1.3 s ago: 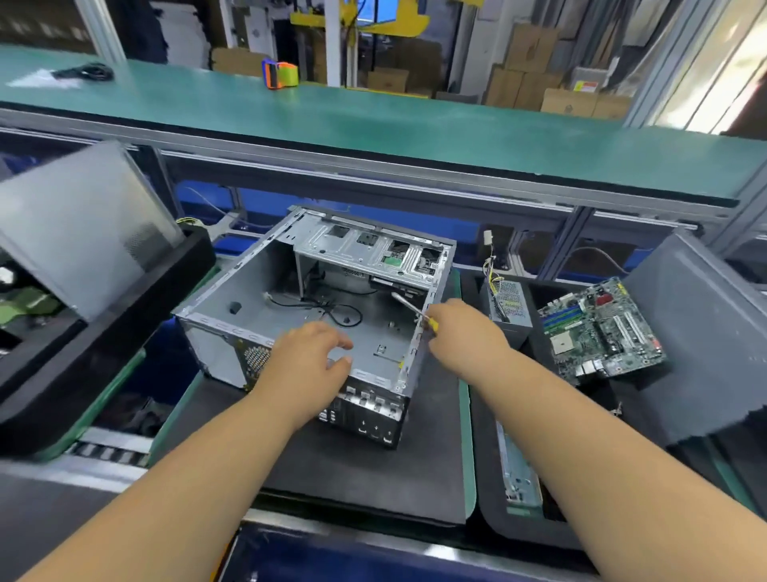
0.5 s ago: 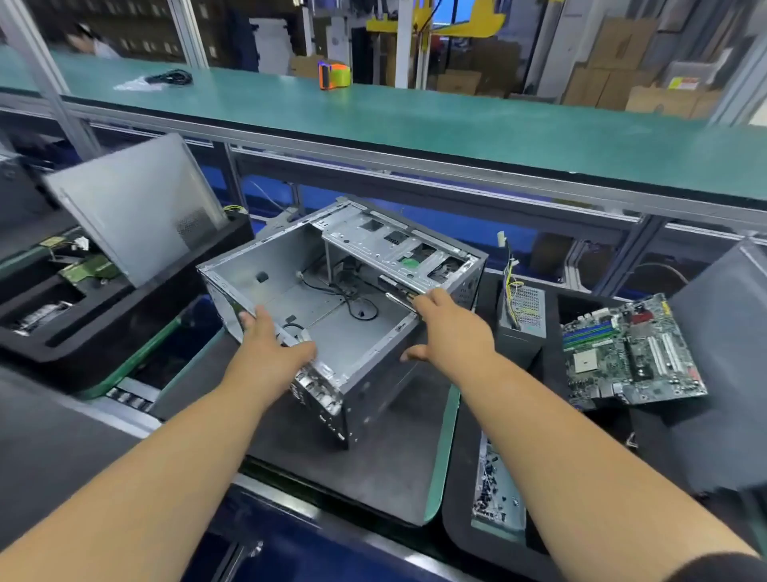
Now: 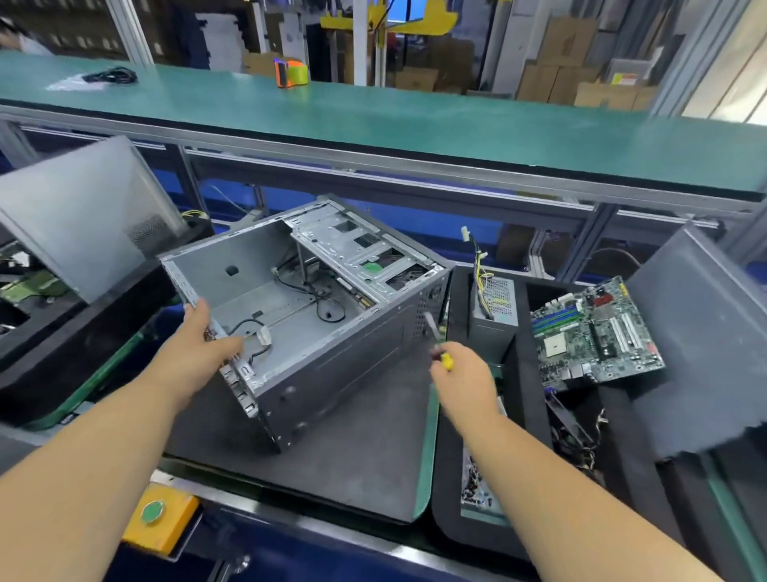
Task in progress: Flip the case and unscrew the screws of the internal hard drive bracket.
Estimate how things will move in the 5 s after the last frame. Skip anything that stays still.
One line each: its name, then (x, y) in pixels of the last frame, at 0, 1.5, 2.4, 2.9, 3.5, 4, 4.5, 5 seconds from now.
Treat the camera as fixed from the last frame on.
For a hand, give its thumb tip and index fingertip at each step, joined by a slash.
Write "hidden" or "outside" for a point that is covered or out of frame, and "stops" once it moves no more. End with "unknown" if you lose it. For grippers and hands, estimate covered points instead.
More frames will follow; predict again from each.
open computer case: (309, 314) (320, 307) (318, 306) (321, 308) (319, 306) (326, 315) (339, 326) (347, 329)
yellow and black screwdriver: (443, 354) (413, 309) (392, 322) (360, 311) (408, 282) (400, 303) (407, 321) (456, 306)
left hand: (238, 343)/(200, 299) (203, 296)/(199, 259) (237, 309)/(219, 285) (224, 287)/(222, 252) (288, 335)/(214, 319) (243, 341)/(215, 304) (224, 327)/(236, 283) (241, 314)/(222, 304)
right hand: (440, 365)/(431, 352) (405, 319)/(389, 292) (384, 330)/(402, 337) (357, 313)/(369, 327) (427, 294)/(413, 282) (401, 332)/(395, 302) (368, 341)/(397, 331) (441, 317)/(462, 327)

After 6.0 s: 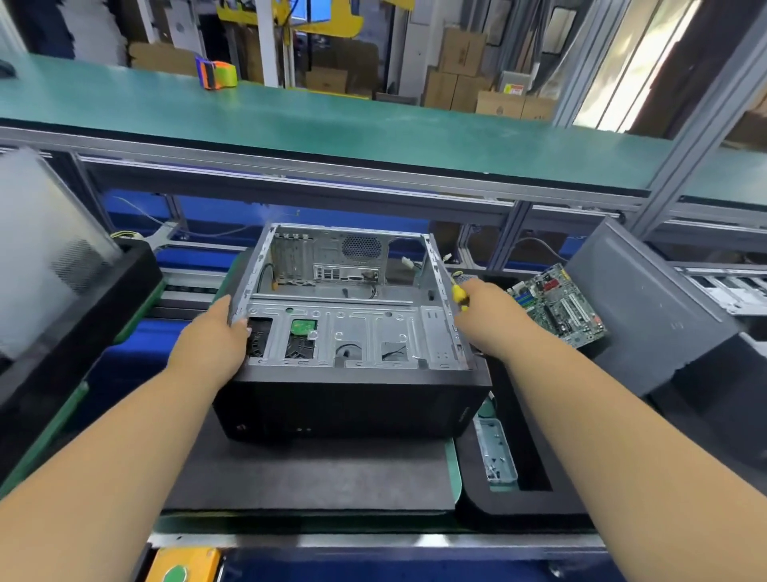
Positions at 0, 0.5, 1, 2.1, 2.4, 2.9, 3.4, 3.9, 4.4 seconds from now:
yellow and black screwdriver: (458, 292) (328, 275) (329, 270) (333, 263) (335, 264) (325, 258) (307, 258) stops
left hand: (242, 314)/(230, 298) (207, 314)/(213, 288) (246, 321)/(256, 305) (314, 315)/(321, 306) stops
right hand: (466, 312)/(462, 308) (339, 266)/(342, 257) (325, 252)/(330, 249) (326, 258)/(328, 223) (329, 257)/(330, 227) (322, 252)/(314, 219) (304, 254)/(293, 215) (308, 252)/(297, 216) (311, 253)/(299, 216)

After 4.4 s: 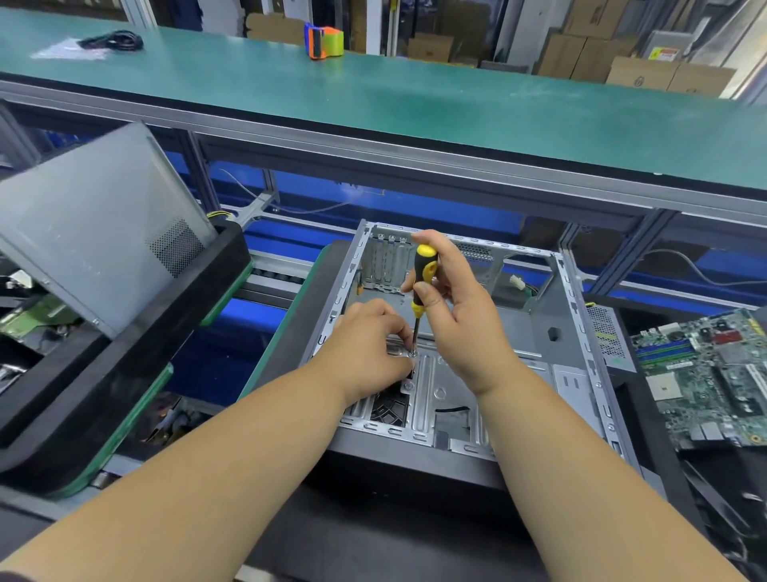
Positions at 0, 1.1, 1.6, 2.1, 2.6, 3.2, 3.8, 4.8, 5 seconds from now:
left hand: (414, 359)/(413, 348) (420, 329)/(426, 324) (421, 336)/(427, 331) (420, 337)/(428, 333) (415, 337)/(423, 333) (422, 336)/(428, 323) (424, 327)/(428, 319) (424, 354)/(426, 324) (427, 351)/(425, 322)
right hand: (422, 287)/(413, 237) (411, 289)/(432, 280) (417, 291)/(425, 286) (424, 292)/(414, 271) (408, 300)/(427, 288) (419, 298)/(419, 281) (401, 228)/(446, 253) (392, 257)/(426, 273) (400, 267)/(414, 270)

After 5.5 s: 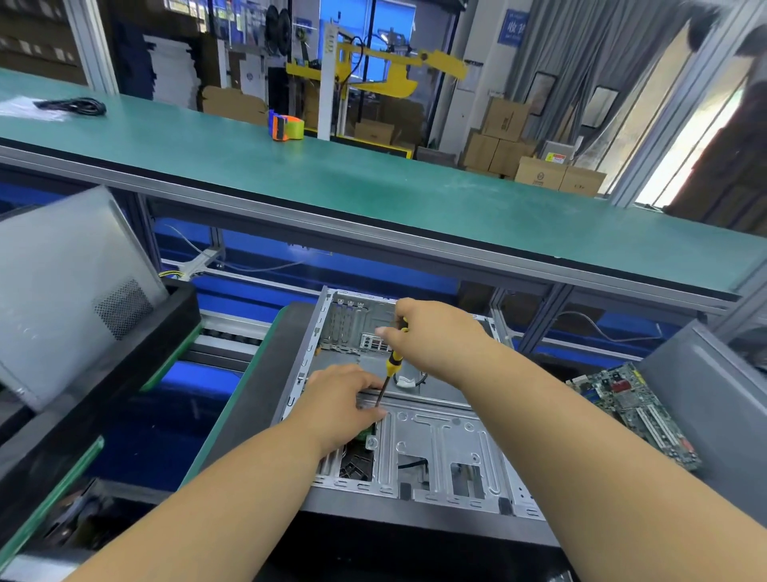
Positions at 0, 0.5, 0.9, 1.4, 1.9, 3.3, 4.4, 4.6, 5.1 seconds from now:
left hand: (390, 406)/(386, 379) (389, 409)/(378, 403) stops
right hand: (384, 326)/(403, 331) (382, 336)/(396, 336) (374, 330)/(399, 324) (377, 342)/(399, 335) (377, 344)/(398, 340) (371, 341)/(390, 340) (371, 327)/(400, 327) (377, 339)/(400, 337) (369, 330)/(402, 343)

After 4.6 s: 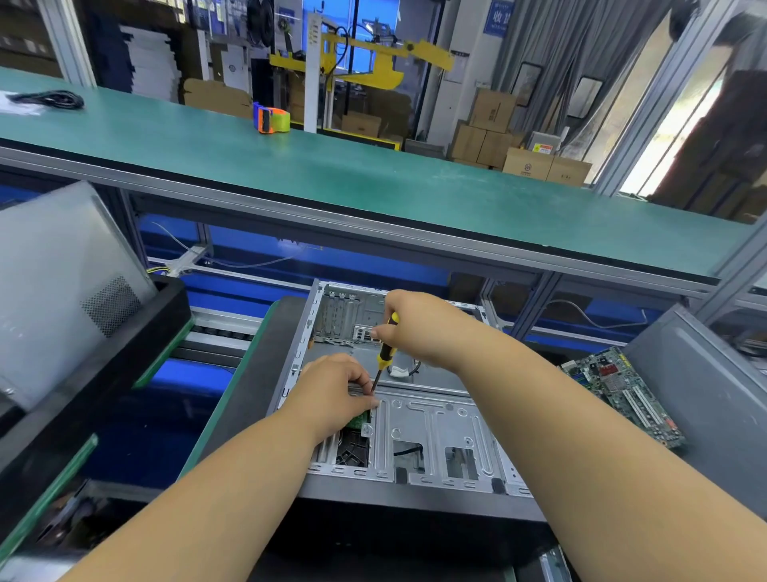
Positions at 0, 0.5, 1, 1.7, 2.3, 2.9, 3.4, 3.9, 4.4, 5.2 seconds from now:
right hand: (370, 328)/(392, 325) (361, 320)/(394, 331) (360, 318)/(392, 318) (369, 332)/(378, 331) (372, 326)/(383, 325) (383, 320)/(379, 319) (372, 320)/(387, 317) (358, 316)/(386, 325) (359, 318)/(385, 324) (361, 315)/(392, 325)

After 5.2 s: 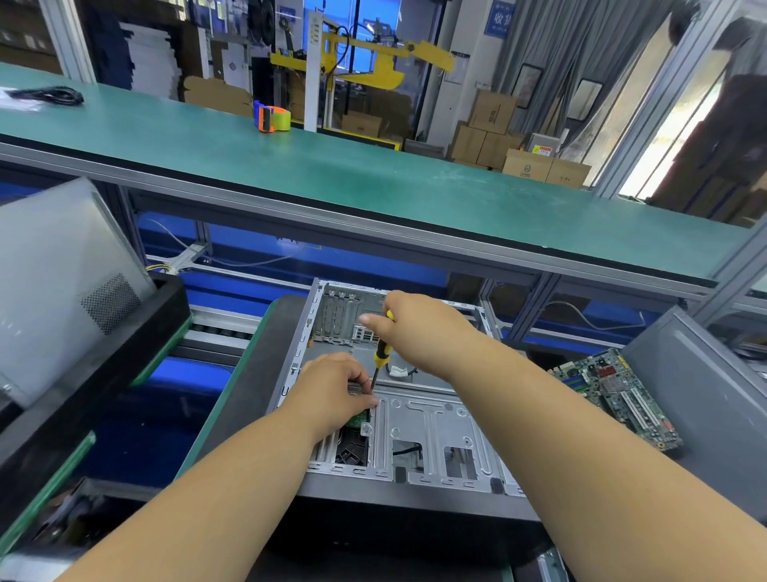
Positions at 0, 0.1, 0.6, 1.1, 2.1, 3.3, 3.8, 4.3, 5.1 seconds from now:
right hand: (362, 314)/(392, 324) (366, 318)/(388, 318) (364, 315)/(388, 323) (387, 322)/(375, 329) (370, 313)/(390, 327) (364, 311)/(393, 317) (371, 320)/(378, 327) (383, 320)/(382, 323) (378, 320)/(383, 317)

